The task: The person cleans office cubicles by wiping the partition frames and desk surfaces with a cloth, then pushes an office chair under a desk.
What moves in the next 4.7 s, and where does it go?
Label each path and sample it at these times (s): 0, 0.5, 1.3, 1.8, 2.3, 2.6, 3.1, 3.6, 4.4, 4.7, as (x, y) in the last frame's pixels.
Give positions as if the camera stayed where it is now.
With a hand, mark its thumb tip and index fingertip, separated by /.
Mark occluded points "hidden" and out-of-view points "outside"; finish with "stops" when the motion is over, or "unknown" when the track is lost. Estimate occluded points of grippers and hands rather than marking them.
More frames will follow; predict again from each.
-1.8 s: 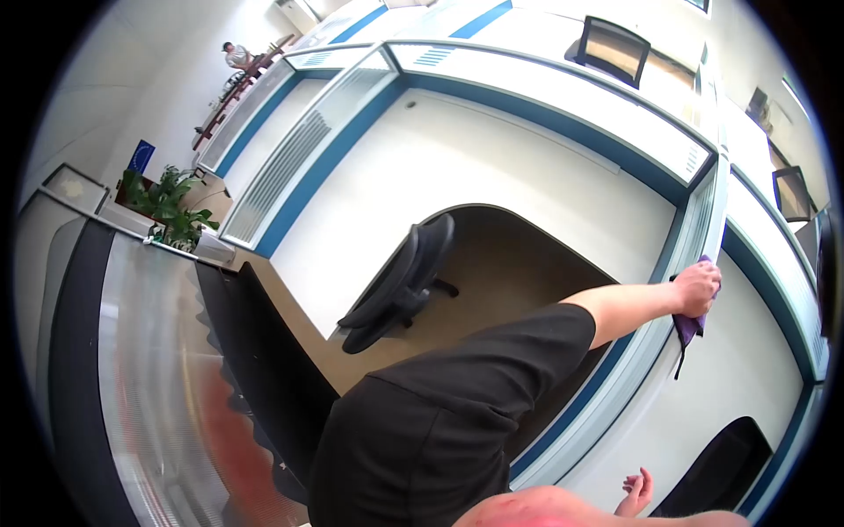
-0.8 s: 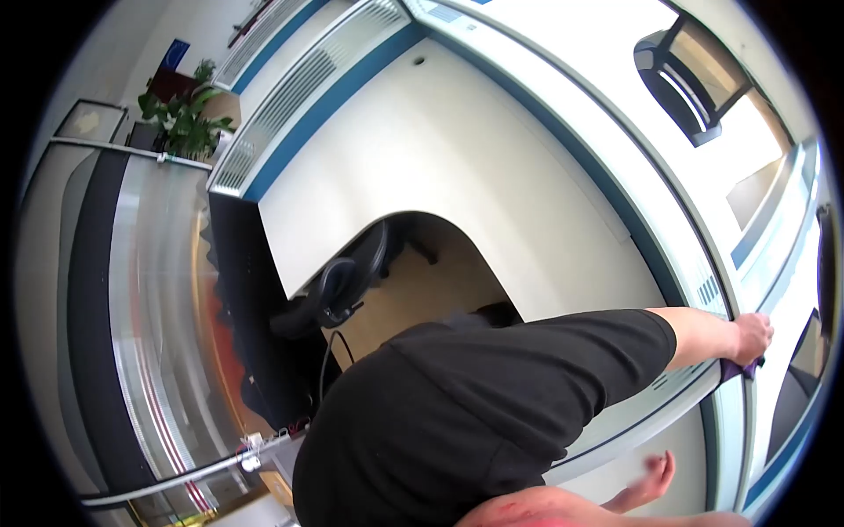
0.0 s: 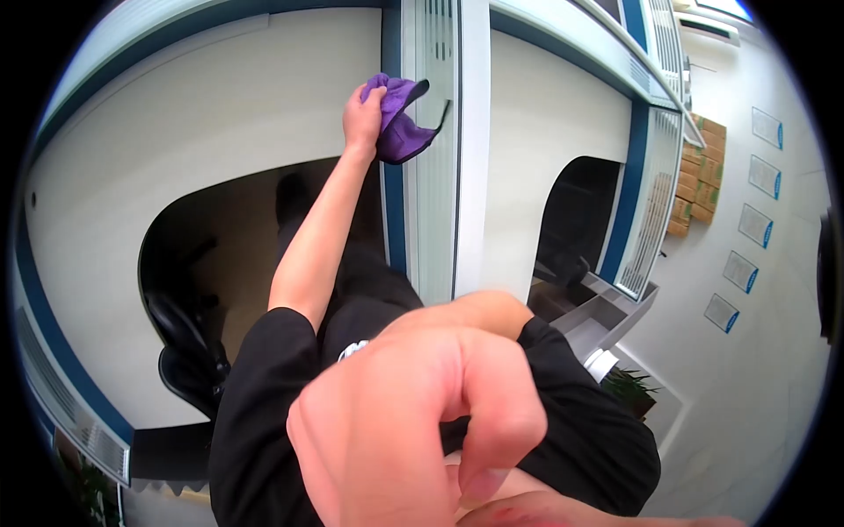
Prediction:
purple cleaning cloth: (398, 121) (411, 20) (398, 17) (357, 59) (227, 259) (228, 254) (231, 231) (346, 21) outside (365, 38)
left hand: (383, 86)/(379, 80) (412, 2)/outside outside (359, 37)/(345, 37) (188, 256)/(195, 231) (192, 238)/(196, 213) (230, 199)/(241, 189) outside outside outside

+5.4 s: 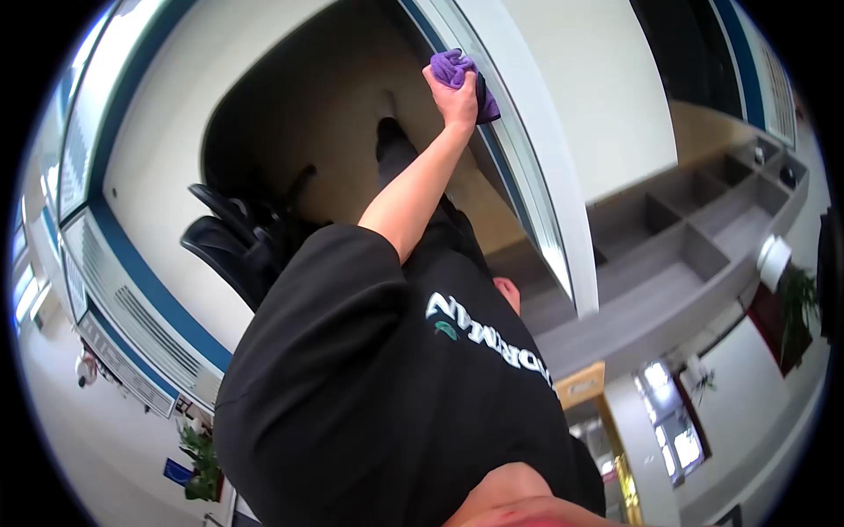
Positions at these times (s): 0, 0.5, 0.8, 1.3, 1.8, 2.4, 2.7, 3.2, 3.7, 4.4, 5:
purple cleaning cloth: (463, 80) (526, 207) (534, 225) (538, 236) (540, 249) (537, 243) (518, 215) (335, 117) (47, 253) (85, 204) (90, 187)
left hand: (473, 66)/(451, 56) (534, 204)/(518, 189) (542, 224)/(524, 210) (555, 236)/(553, 224) (552, 259)/(533, 235) (545, 246)/(532, 230) (521, 213)/(507, 205) (338, 109)/(317, 113) (46, 259)/(47, 267) (80, 205)/(82, 211) (86, 187)/(89, 198)
right hand: (496, 279)/(493, 279) (525, 281)/(528, 273) (523, 303)/(525, 294) (542, 330)/(542, 331) (544, 284)/(543, 278) (554, 288)/(552, 284) (535, 279)/(534, 280) (462, 189)/(457, 189) outside (218, 35)/(227, 38) (169, 75)/(175, 78)

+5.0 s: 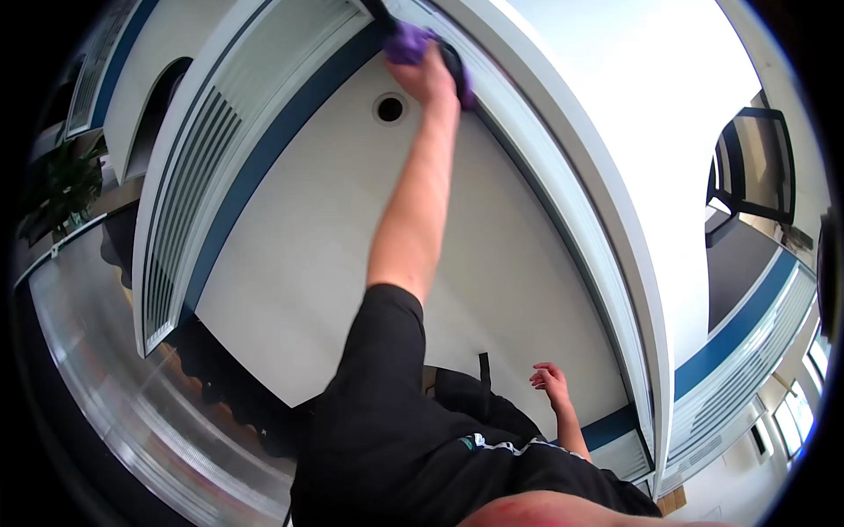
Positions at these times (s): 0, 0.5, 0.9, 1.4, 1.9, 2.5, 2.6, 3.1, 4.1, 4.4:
purple cleaning cloth: (427, 55) (494, 134) (550, 217) (619, 348) (636, 401) (635, 419) (636, 417) (639, 426) (439, 487) (351, 499)
black office chair: (369, 371) (369, 371) (369, 371) (369, 371) (369, 371) (369, 371) (369, 371) (369, 371) (365, 403) (360, 412)
left hand: (432, 44)/(398, 43) (492, 101)/(448, 96) (557, 198)/(533, 181) (625, 346)/(609, 339) (642, 399)/(637, 394) (642, 418)/(637, 409) (643, 419)/(638, 409) (641, 431)/(638, 419) (442, 490)/(431, 482) (349, 504)/(337, 495)
right hand: (542, 369)/(536, 365) (540, 403)/(533, 401) (557, 404)/(552, 399) (565, 451)/(564, 444) (569, 465)/(570, 459) (567, 492)/(567, 487) (570, 492)/(570, 489) (566, 492)/(567, 489) (456, 501)/(450, 499) (423, 513)/(409, 503)

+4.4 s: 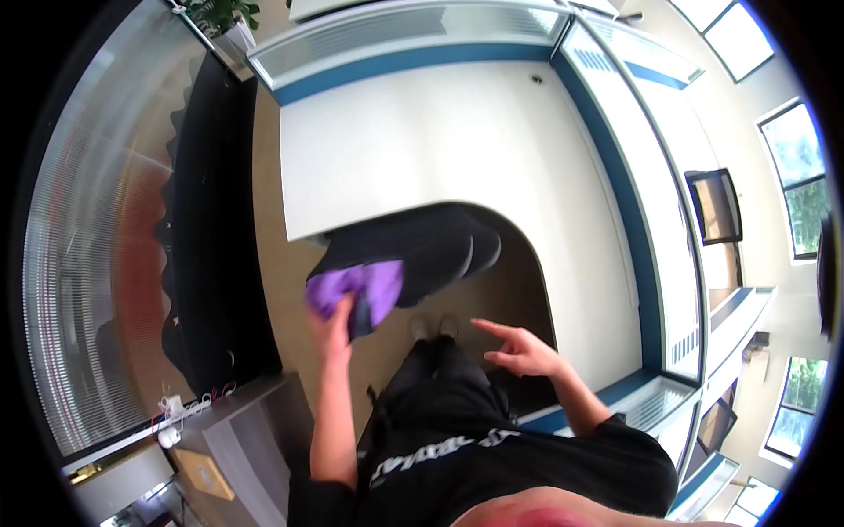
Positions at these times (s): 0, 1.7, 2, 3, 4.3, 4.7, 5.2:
purple cleaning cloth: (356, 292) hidden (208, 139) (304, 25) (553, 19) (498, 11) (370, 17)
left hand: (347, 296)/(329, 280) (210, 135)/(210, 127) (208, 142)/(211, 135) (312, 26)/(319, 15) (569, 15)/(566, 9) (516, 10)/(514, 6) (387, 11)/(390, 10)
right hand: (493, 354)/(477, 317) (201, 2)/outside outside (347, 116)/(361, 113) (409, 143)/(409, 144) stops

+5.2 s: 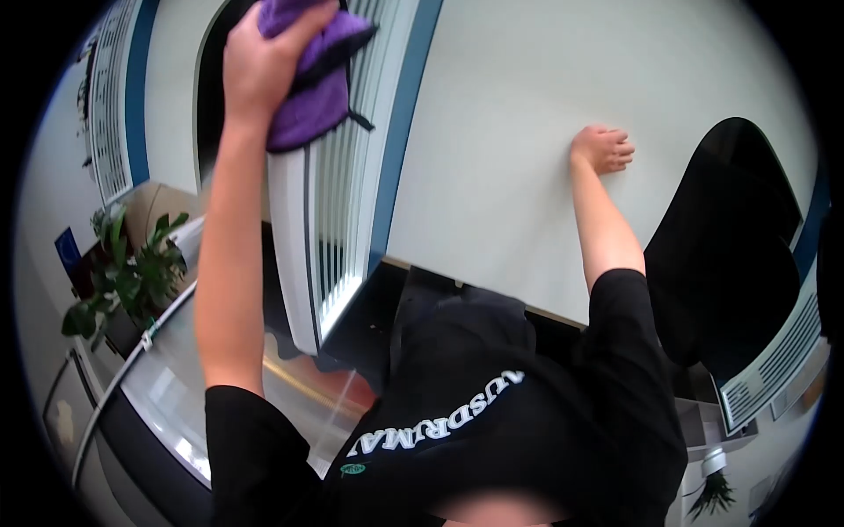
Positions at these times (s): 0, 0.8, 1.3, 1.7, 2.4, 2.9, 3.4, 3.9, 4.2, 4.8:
purple cleaning cloth: (314, 72) (282, 381) (372, 393) (601, 235) outside hidden hidden outside (377, 81) (346, 272)
left hand: (326, 13)/(311, 7) (273, 373)/(259, 364) (378, 505)/(308, 455) (379, 217)/(357, 159) outside outside unknown
right hand: (606, 132)/(614, 136) (510, 280)/(507, 284) (452, 354)/(414, 289) (608, 235)/(608, 219) outside unknown

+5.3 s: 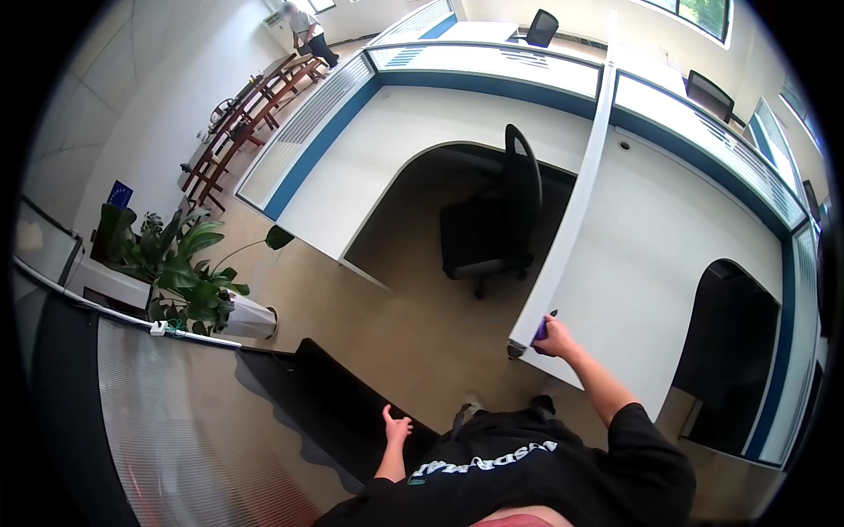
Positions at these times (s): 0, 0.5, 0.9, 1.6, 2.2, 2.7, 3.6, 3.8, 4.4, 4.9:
purple cleaning cloth: (541, 335) (533, 356) (532, 357) (533, 361) (519, 382) (513, 384) (518, 379) (518, 379) (503, 378) (462, 362)
left hand: (409, 418)/(390, 404) (376, 424)/(364, 414) (406, 427)/(398, 417) (403, 431)/(400, 424) (250, 448)/(219, 452) outside outside (272, 521)/outside (283, 386)/(286, 389) (363, 364)/(364, 362)
right hand: (533, 342)/(543, 333) (526, 353)/(529, 340) (528, 354)/(529, 342) (536, 368)/(544, 358) (528, 376)/(528, 370) (520, 379)/(517, 374) (525, 373)/(521, 368) (526, 372)/(521, 367) (511, 371)/(509, 367) (472, 355)/(467, 355)

